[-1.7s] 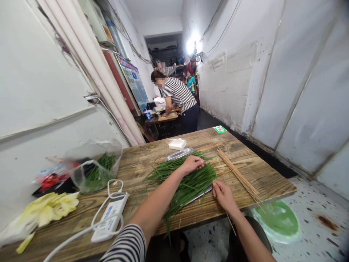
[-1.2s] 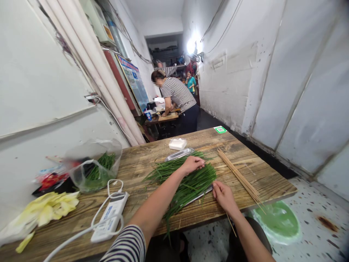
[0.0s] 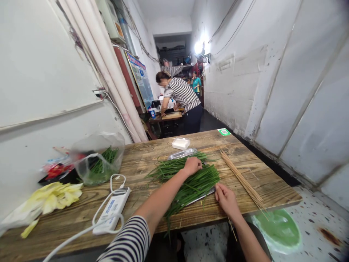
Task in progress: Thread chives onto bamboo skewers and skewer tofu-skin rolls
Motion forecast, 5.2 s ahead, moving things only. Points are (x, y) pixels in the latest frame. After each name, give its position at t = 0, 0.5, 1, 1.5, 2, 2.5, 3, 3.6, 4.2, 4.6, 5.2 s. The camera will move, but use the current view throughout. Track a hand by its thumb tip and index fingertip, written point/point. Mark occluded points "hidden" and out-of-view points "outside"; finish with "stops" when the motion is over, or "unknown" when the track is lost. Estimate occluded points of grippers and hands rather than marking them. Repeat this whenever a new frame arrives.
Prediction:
left hand: (202, 168)/(201, 168) (205, 163)/(206, 163) (208, 165)/(209, 165) (208, 165)/(209, 165) (208, 166)/(209, 164) (206, 169)/(209, 168) (212, 166)/(210, 166) (206, 159)/(206, 162) (204, 167)/(204, 167) (208, 164)/(209, 162) (209, 161)/(210, 161)

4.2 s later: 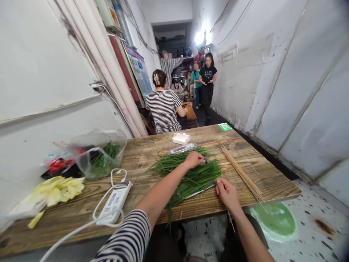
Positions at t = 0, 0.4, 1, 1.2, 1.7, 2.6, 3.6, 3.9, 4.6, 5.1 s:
left hand: (204, 161)/(205, 162) (208, 158)/(209, 157) (210, 156)/(211, 156) (210, 158)/(211, 156) (210, 158)/(212, 159) (210, 159)/(212, 159) (210, 163)/(211, 162) (210, 163)/(211, 160) (212, 161)/(212, 160) (214, 158)/(215, 159)

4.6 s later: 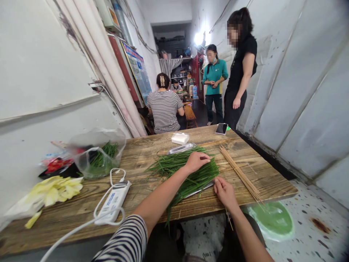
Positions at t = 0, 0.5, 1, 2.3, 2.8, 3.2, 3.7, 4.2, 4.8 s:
left hand: (210, 160)/(211, 160) (212, 158)/(214, 159) (209, 157)/(210, 159) (201, 163)/(201, 163) (202, 167)/(205, 167) (202, 157)/(204, 157) (207, 158)/(208, 158) stops

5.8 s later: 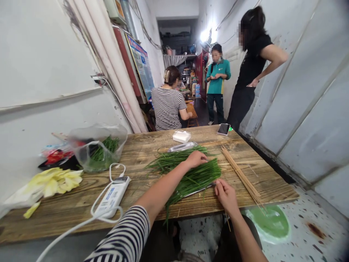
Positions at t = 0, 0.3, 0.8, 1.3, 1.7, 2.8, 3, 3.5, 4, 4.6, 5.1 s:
left hand: (206, 162)/(208, 161) (205, 161)/(207, 163) (199, 155)/(203, 155) (206, 159)/(203, 160) (203, 156)/(205, 158) (204, 153)/(204, 154) (204, 154)/(203, 152) (206, 156)/(203, 156) (208, 156)/(209, 159) (210, 159)/(211, 159) (210, 160)/(211, 159)

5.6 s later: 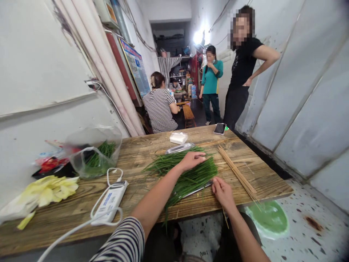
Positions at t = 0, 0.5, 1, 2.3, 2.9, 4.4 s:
bunch of green chives: (194, 178) (190, 175) (192, 176) (193, 176) (193, 176) (188, 172)
bamboo skewer: (224, 211) (223, 207) (224, 208) (224, 207) (225, 208) (214, 174)
left hand: (205, 159)/(207, 156) (199, 153)/(200, 152) (203, 155)/(204, 156) (204, 157)/(206, 157) (204, 157)/(206, 158) (197, 148)/(199, 150)
right hand: (213, 178)/(211, 184) (211, 175)/(209, 181) (211, 176)/(210, 183) (212, 177)/(211, 185) (212, 177)/(210, 184) (208, 166)/(206, 172)

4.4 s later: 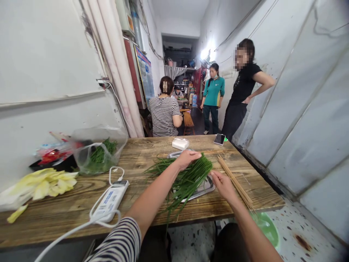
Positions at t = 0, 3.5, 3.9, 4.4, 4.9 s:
bunch of green chives: (192, 177) (185, 193) (183, 202) (179, 204) (179, 199)
bamboo skewer: (215, 180) hidden (202, 190) (198, 189) (200, 192)
left hand: (203, 155)/(203, 157) (171, 188)/(198, 158) (189, 212)/(195, 207) (182, 211)/(188, 209) (172, 222)/(176, 216)

